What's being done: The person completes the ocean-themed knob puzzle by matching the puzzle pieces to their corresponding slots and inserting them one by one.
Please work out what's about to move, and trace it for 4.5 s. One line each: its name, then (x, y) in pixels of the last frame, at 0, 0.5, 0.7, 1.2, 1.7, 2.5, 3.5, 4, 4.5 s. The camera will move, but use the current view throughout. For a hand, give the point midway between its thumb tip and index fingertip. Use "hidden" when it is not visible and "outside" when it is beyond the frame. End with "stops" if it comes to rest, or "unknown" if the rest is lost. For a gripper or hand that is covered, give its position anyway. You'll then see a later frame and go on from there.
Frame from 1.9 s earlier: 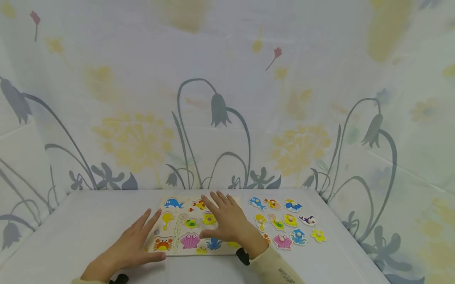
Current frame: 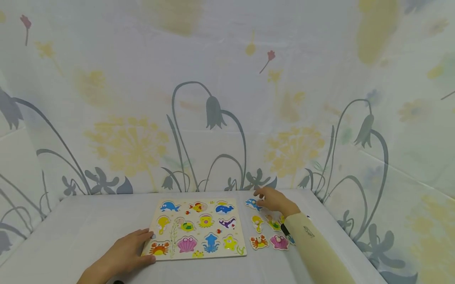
light blue dolphin puzzle piece: (254, 204) (253, 203) (253, 204) (252, 205) (249, 202) (214, 199) (175, 205) (166, 207) (164, 208)
right hand: (256, 200) (256, 202) (255, 202) (253, 203) (249, 201) (216, 199) (181, 203) (171, 206) (169, 207)

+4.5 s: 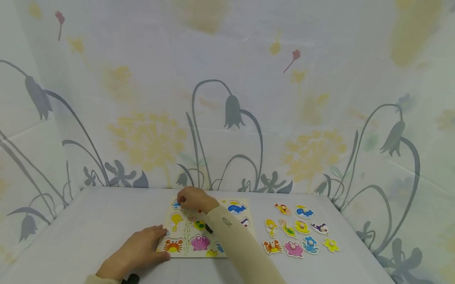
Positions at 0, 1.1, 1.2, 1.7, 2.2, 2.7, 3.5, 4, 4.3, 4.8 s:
right hand: (182, 204) (186, 199) (188, 198) (217, 201) (243, 204) (261, 202) (280, 206) stops

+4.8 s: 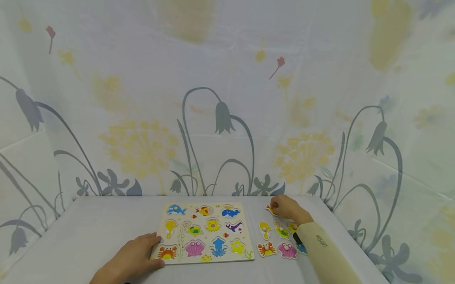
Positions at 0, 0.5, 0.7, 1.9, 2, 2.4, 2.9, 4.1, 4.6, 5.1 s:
red and yellow fish puzzle piece: (272, 210) (256, 208) (248, 206) (210, 210) (206, 211) stops
right hand: (274, 209) (258, 207) (250, 206) (213, 208) (211, 209) (206, 210) (204, 211) (224, 207) (245, 212) (266, 212)

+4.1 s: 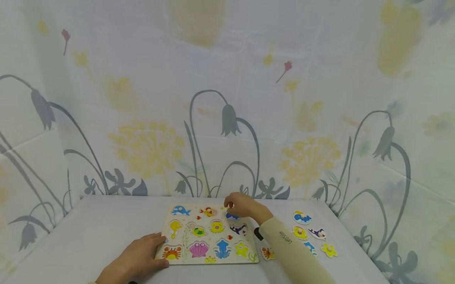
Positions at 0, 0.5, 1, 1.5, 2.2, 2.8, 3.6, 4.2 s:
dark blue whale puzzle piece: (302, 217) (302, 217) hidden hidden (300, 216) (300, 216) (298, 216) (279, 214)
right hand: (228, 209) (249, 215) (270, 215) (286, 212) (298, 215) (302, 217) (299, 216) (280, 212)

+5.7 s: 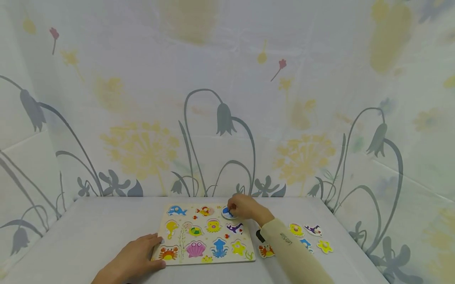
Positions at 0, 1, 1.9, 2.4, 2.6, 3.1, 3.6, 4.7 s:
right hand: (232, 211) (231, 212) (231, 212) (231, 212) (231, 212) (231, 211) (239, 211) (263, 226)

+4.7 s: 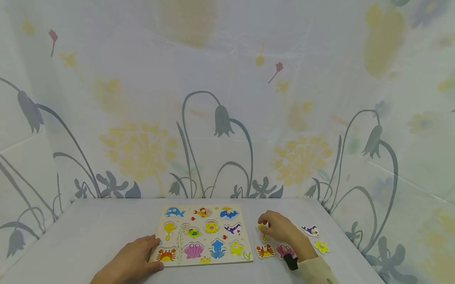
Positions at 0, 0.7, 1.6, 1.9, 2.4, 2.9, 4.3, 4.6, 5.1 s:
yellow seahorse puzzle piece: (262, 229) (263, 232) (259, 231) (251, 230) (229, 227) (210, 226) (168, 232) stops
right hand: (261, 226) (262, 232) (259, 229) (250, 226) (229, 226) (210, 224) (171, 227) stops

